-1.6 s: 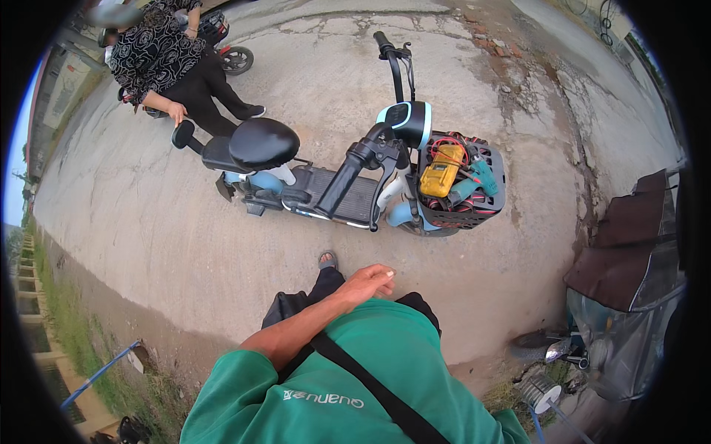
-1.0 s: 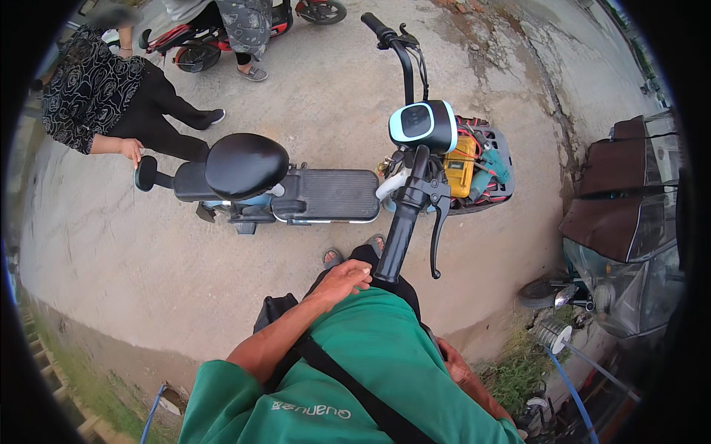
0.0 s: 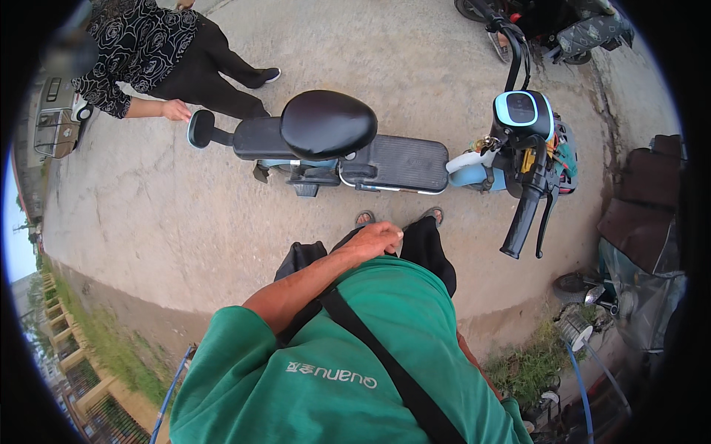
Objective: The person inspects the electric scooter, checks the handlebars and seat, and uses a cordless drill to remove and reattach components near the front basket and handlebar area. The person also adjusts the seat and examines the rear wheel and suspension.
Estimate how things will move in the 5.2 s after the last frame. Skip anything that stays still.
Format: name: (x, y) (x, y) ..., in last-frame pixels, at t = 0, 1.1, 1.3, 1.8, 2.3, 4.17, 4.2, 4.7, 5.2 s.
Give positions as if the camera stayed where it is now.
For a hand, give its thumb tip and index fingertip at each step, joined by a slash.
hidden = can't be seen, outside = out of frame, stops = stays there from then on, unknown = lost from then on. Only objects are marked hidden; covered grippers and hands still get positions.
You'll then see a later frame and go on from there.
black smartphone: hidden hidden hidden (436, 354) (452, 351) hidden hidden hidden hidden
left hand: (400, 235)/(399, 237) (388, 244)/(392, 245) (391, 244)/(394, 244) (404, 246)/(405, 248) (406, 249)/(405, 250) (510, 54)/(512, 34) (511, 54)/(512, 35) stops
right hand: (450, 323)/(445, 319) (415, 325)/(417, 299) (413, 300)/(424, 286) (421, 361)/(419, 335) (433, 338)/(445, 324) (507, 212)/(502, 213) (507, 212)/(502, 213) (505, 213)/(501, 218) (502, 214)/(509, 221)

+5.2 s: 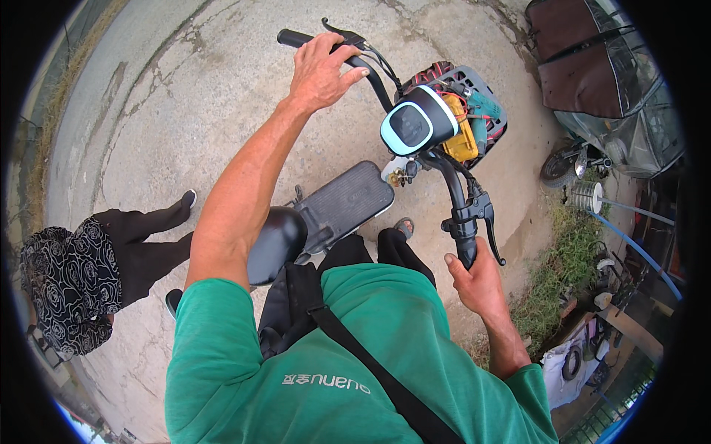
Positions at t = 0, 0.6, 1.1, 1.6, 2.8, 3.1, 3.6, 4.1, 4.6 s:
light blue electric scooter: (345, 202) (346, 202) (347, 202) (347, 204) (348, 201) (360, 203) stops
left hand: (363, 73)/(356, 51) (362, 72)/(354, 51) (362, 72)/(354, 51) (362, 73)/(354, 50) (319, 73)/(322, 37) (317, 76)/(321, 37) (315, 74)/(318, 37) (312, 71)/(313, 37) (309, 71)/(311, 39)
right hand: (449, 257)/(460, 253) (447, 258)/(457, 250) (460, 258)/(446, 251) (449, 253)/(454, 248) (449, 255)/(450, 250) (455, 258)/(445, 254) (445, 254)/(451, 244) (489, 241)/(461, 236) (492, 245)/(465, 236)

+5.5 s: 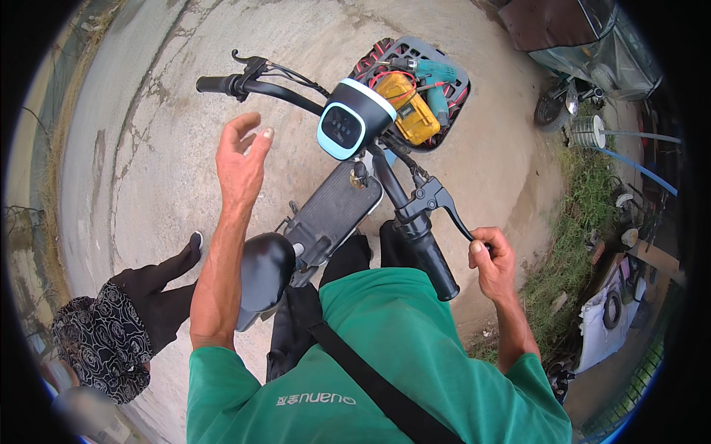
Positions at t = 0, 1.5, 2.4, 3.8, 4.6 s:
light blue electric scooter: (337, 209) (324, 252) (313, 218) (317, 208) (314, 210)
left hand: (273, 136)/(259, 119) (440, 238)/(442, 236) (249, 304)/(265, 304) (241, 299)/(258, 289) (242, 296)/(259, 286)
right hand: (471, 244)/(470, 235) (446, 214)/(421, 150) (443, 263)/(455, 230) (475, 187)/(429, 205) (442, 189)/(415, 212)

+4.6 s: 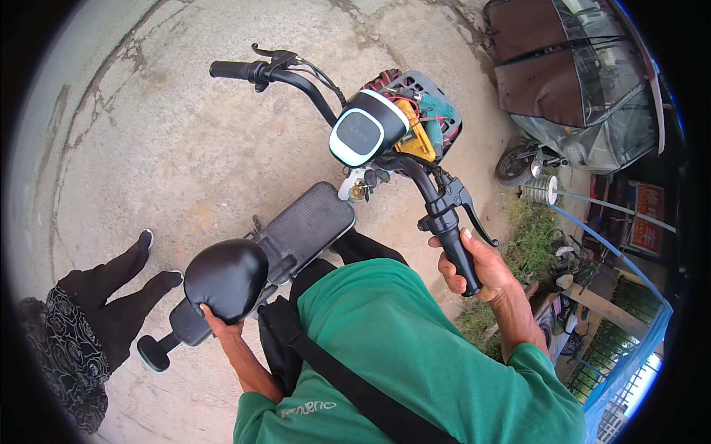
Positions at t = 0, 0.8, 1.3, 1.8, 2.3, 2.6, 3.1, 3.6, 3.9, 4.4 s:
light blue electric scooter: (309, 225) (301, 251) (279, 273) (289, 281) (292, 263) (291, 256) (290, 255) stops
left hand: (200, 305)/(216, 296) (199, 296)/(214, 290) (208, 288)/(223, 299) (207, 280)/(222, 289) (204, 284)/(221, 286) stops
right hand: (467, 227)/(434, 243) (456, 228)/(470, 206) (488, 193)/(493, 163) (480, 154)/(482, 129) (464, 177)/(455, 170) (465, 178)/(471, 172) (477, 157)/(486, 135) (475, 153)/(483, 129) (475, 163)/(482, 150) (473, 156)/(483, 138)

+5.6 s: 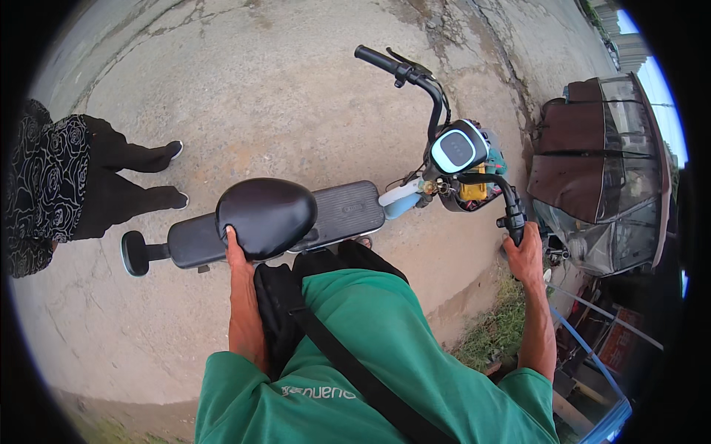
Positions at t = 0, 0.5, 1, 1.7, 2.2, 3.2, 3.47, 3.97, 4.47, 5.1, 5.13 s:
light blue electric scooter: (339, 213) (366, 226) (480, 270) (333, 218) stops
left hand: (230, 223)/(240, 230) (221, 235)/(234, 236) (250, 265)/(242, 268) (313, 298)/(308, 301) (283, 364)/(284, 362) (253, 394)/(254, 392) (242, 392)/(244, 390) (233, 394)/(224, 385) (218, 399)/(205, 386) (230, 399)/(213, 386) (231, 399)/(214, 386)
right hand: (509, 238)/(520, 232) (497, 264)/(508, 257) (504, 284)/(514, 265) (468, 343)/(469, 331) (406, 345)/(401, 334) (267, 385)/(269, 376) (262, 367)/(265, 359) (273, 346)/(282, 328) (274, 372)/(281, 363) (280, 379)/(285, 375) (281, 379)/(286, 375)

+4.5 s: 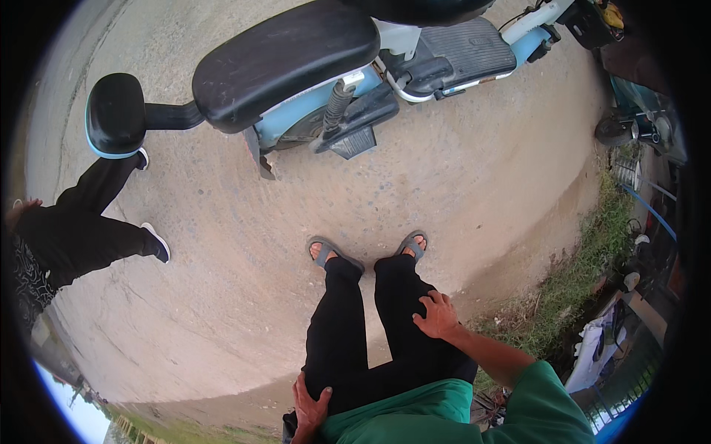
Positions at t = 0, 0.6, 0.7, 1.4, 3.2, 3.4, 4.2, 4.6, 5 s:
left hand: (330, 391)/(302, 374) (350, 386)/(317, 371) (352, 385)/(319, 370) (360, 384)/(329, 366) (345, 377)/(313, 347) (343, 374)/(311, 344) (332, 384)/(301, 363) (341, 390)/(314, 373) (340, 391)/(315, 373)
right hand: (416, 317)/(423, 299) (422, 327)/(427, 319) (423, 327)/(428, 318) (436, 328)/(440, 316) unknown

